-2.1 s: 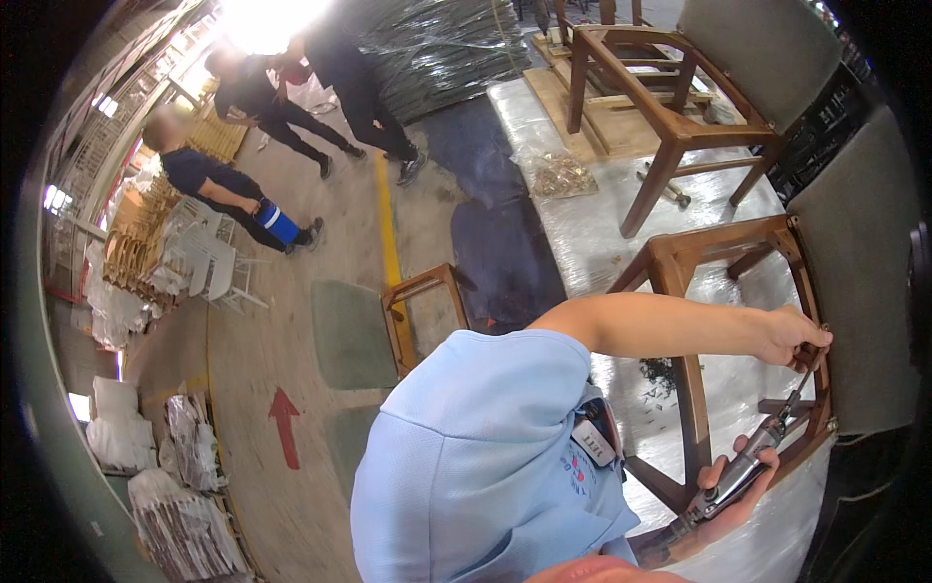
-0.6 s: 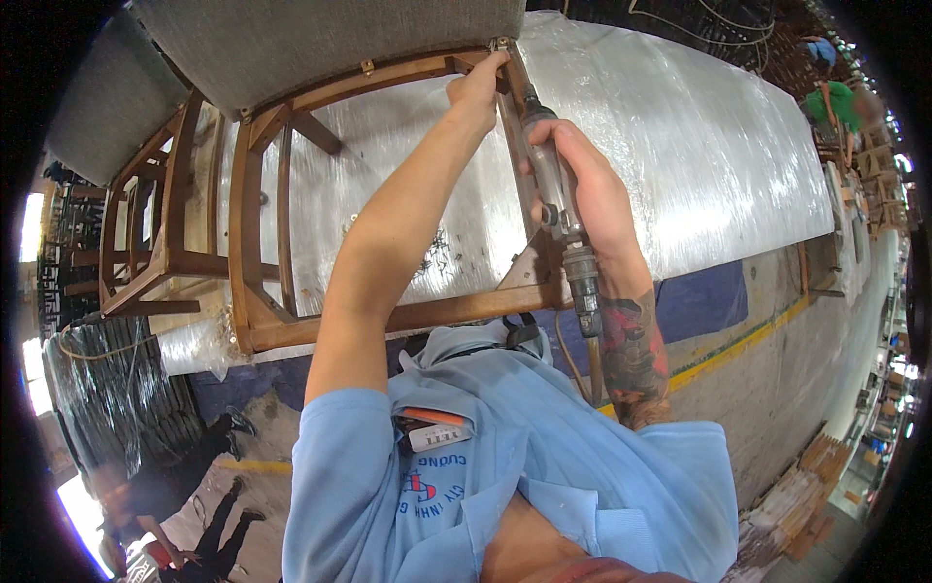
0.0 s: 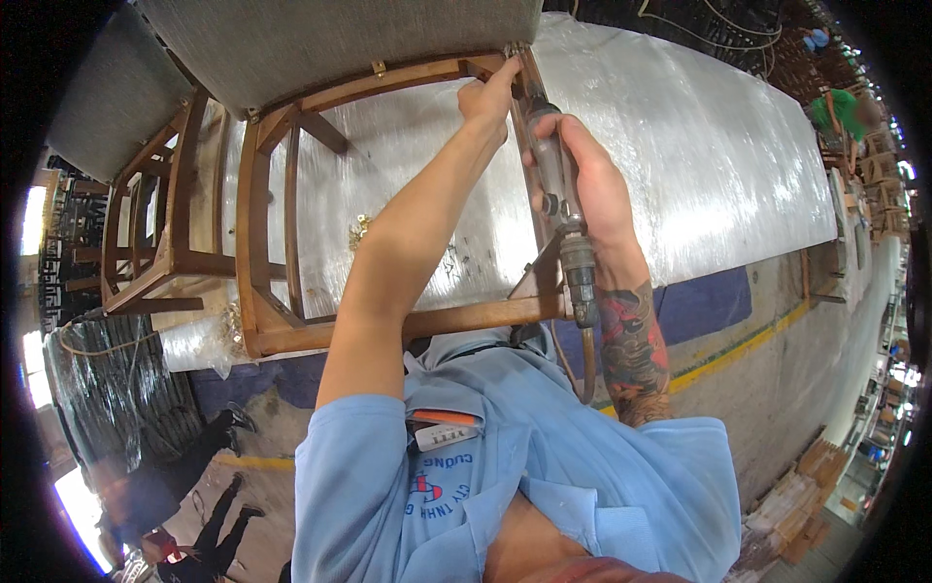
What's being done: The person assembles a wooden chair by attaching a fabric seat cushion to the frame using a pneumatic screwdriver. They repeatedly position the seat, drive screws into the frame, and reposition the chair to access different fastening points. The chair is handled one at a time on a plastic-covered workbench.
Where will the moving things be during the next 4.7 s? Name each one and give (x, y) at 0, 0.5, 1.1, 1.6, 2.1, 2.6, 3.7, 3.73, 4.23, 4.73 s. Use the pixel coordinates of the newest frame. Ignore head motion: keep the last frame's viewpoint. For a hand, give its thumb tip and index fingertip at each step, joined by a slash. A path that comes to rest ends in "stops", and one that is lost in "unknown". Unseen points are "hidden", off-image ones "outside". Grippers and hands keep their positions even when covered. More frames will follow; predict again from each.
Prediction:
pneumatic screwdriver: (556, 182) (552, 172) (550, 158) (562, 165) (455, 247) (438, 241) (422, 234) (421, 229) (421, 204) (418, 196)
left hand: (519, 64)/(507, 80) (519, 63)/(510, 81) (517, 76)/(513, 92) (394, 82)/(404, 80) (388, 66)/(397, 74) (387, 70)/(395, 73) (385, 86)/(404, 87) (387, 82)/(404, 87) (408, 66)/(414, 91) (410, 68)/(416, 90)
right hand: (570, 121)/(541, 134) (564, 105)/(537, 120) (562, 101)/(531, 112) (563, 96)/(535, 108) (441, 190)/(420, 209) (428, 187)/(406, 205) (415, 181)/(392, 194) (413, 177)/(392, 190) (409, 145)/(389, 163) (403, 137)/(385, 154)

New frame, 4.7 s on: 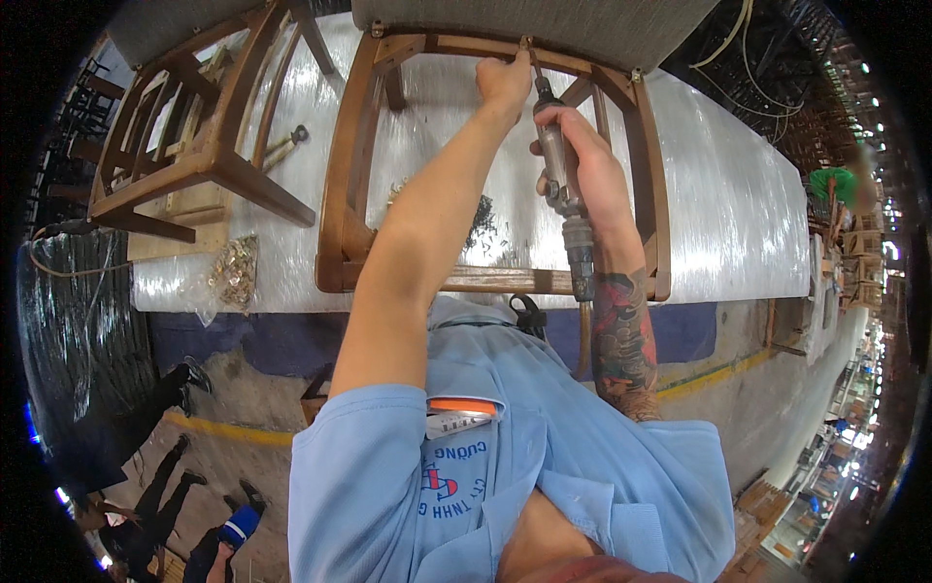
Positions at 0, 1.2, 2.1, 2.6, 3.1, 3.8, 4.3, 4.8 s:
pneumatic screwdriver: (561, 168) (561, 147) (561, 144) (554, 159) (546, 172) (566, 230) (567, 234) (559, 229)
left hand: (520, 51)/(517, 73) (541, 52)/(530, 76) (542, 53)/(530, 75) (535, 58)/(523, 85) (525, 68)/(521, 84) (479, 79)/(478, 74) (457, 66)/(465, 68) (499, 56)/(496, 74)
right hand: (570, 112)/(536, 119) (571, 97)/(544, 96) (569, 96)/(541, 91) (557, 106)/(539, 99) (542, 127)/(529, 114) (557, 207)/(546, 180) (558, 209)/(546, 182) (546, 207)/(534, 181)

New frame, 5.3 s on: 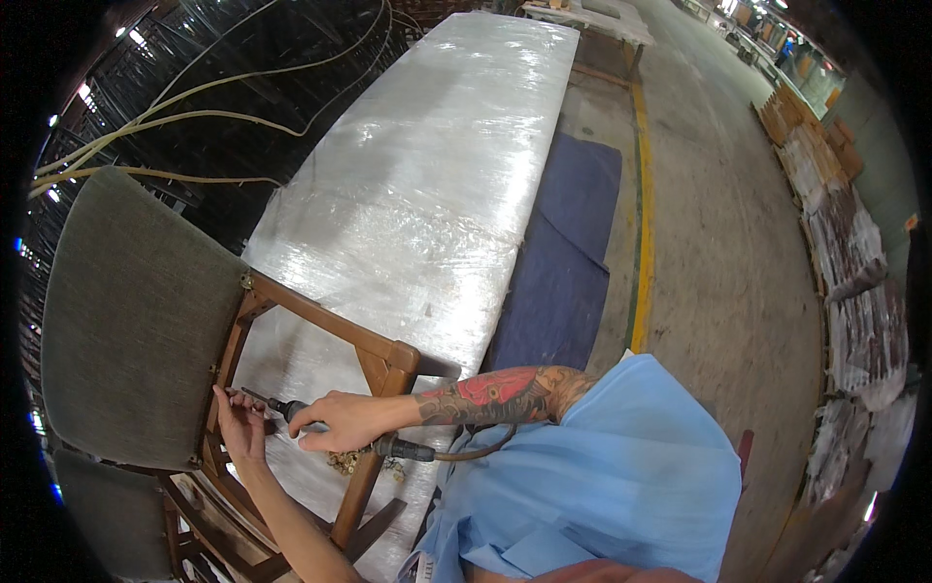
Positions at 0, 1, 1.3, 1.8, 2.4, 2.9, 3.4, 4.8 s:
pneumatic screwdriver: (335, 429) (332, 432) (328, 431) (334, 437) (345, 470) (281, 300) (251, 273) (203, 269)
left hand: (213, 387)/(231, 393) (226, 386)/(239, 396) (207, 392)/(221, 393) (290, 426)/(327, 422) (281, 454)/(351, 457) (255, 438)/(285, 466) outside (391, 434)/(375, 429)
right hand: (306, 446)/(297, 434) (314, 461)/(298, 441) (317, 466)/(293, 445) (347, 466)/(309, 408) (359, 514)/(290, 458) (269, 302)/(246, 231) (247, 293)/(230, 261) (201, 286)/(191, 251)

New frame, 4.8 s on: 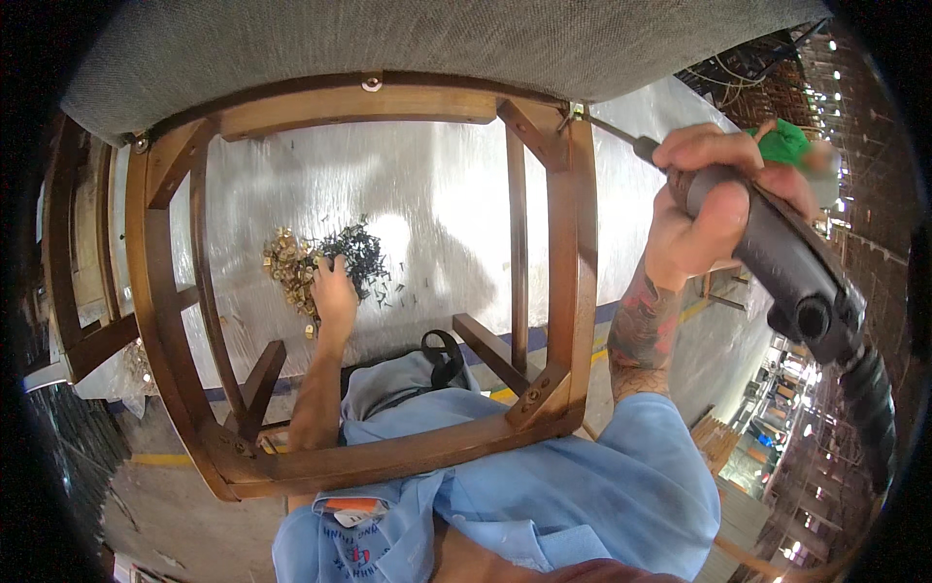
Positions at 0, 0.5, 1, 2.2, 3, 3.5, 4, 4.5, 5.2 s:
pneumatic screwdriver: (772, 248) (768, 150) (729, 96) outside (637, 516) (591, 497) outside hidden (72, 187)
left hand: (346, 280)/(340, 259) (344, 273)/(345, 268) (325, 256)/(322, 248) (318, 269)/(319, 225) (315, 271)/(315, 257) (286, 252)/(311, 248) (242, 475)/(245, 471) (118, 41)/(183, 8) unknown
right hand: (723, 184)/(772, 159) (698, 84)/(741, 81) (643, 51)/(694, 52) (523, 579)/(628, 573) (501, 513)/(579, 435) (490, 498)/(537, 388) unknown

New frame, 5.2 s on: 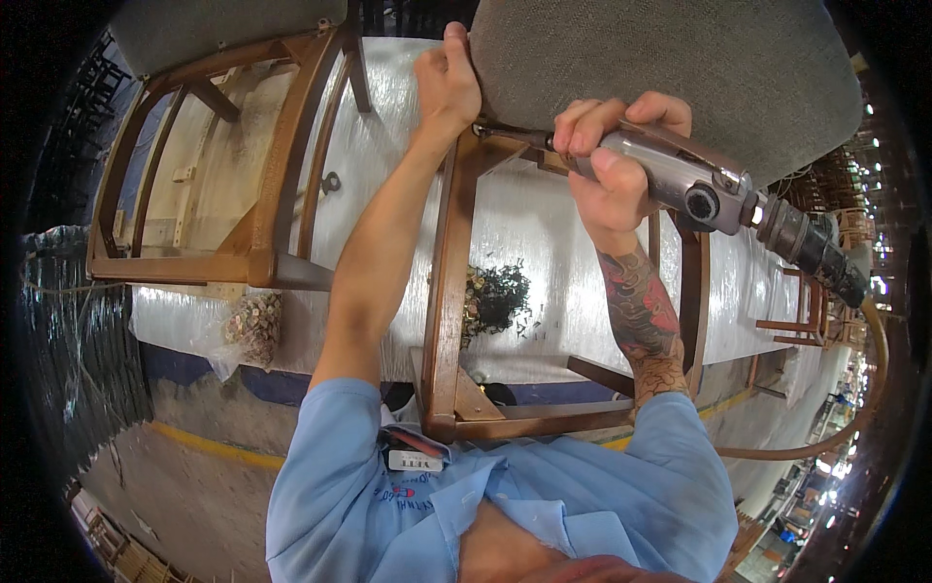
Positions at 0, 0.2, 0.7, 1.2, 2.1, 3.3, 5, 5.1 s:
pneumatic screwdriver: (670, 175) (661, 177) (626, 166) (604, 71) hidden (600, 174) (593, 260) (595, 258)
left hand: (453, 26)/(470, 53) (454, 26)/(471, 51) (451, 21)/(482, 44) (441, 23)/(484, 35) (423, 327)/(408, 317) (456, 278)/(456, 278) (424, 223)/(428, 209) (424, 223)/(429, 209)
right hand: (599, 147)/(639, 106) (587, 156)/(632, 109) (552, 143)/(590, 88) (534, 65)/(567, 32) outside (588, 206)/(581, 171) (582, 290)/(587, 268) (583, 290)/(588, 267)

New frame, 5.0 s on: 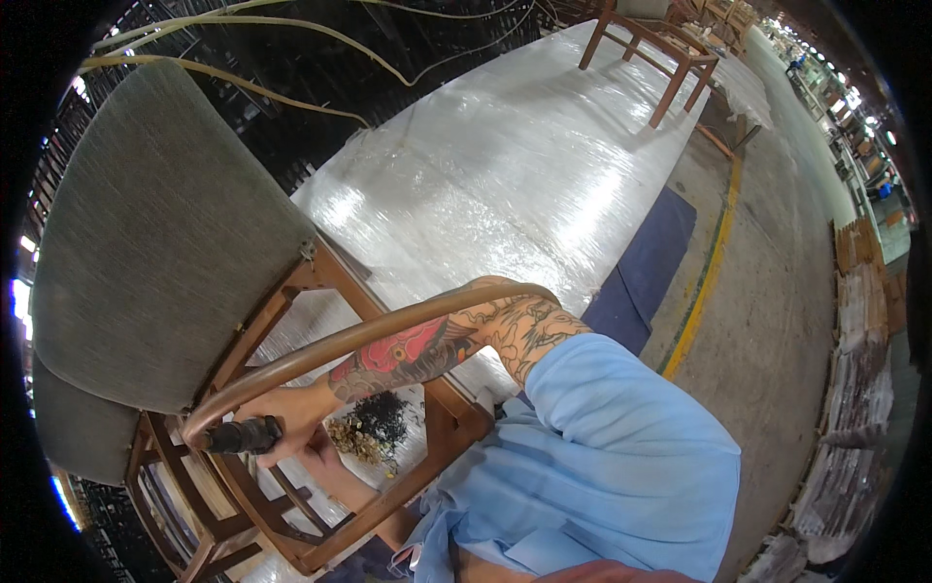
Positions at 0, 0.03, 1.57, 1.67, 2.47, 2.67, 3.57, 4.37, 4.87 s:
pneumatic screwdriver: (259, 434) (259, 432) (253, 386) (260, 362) (172, 255) (175, 256) hidden (481, 156) hidden
left hand: (291, 430)/(290, 417) (290, 431)/(289, 416) (305, 430)/(303, 414) (305, 426)/(308, 404) (385, 497)/(381, 486) (381, 483)/(389, 481) (381, 485)/(391, 487) (342, 543)/(349, 545) (230, 550)/(228, 546)
right hand: (266, 463)/(265, 440) (266, 462)/(265, 439) (255, 433)/(244, 417) (253, 410)/(244, 401) (159, 273)/(157, 259) (160, 274)/(157, 262) (157, 305)/(169, 308) (481, 142)/(461, 133) (477, 261)/(472, 263)

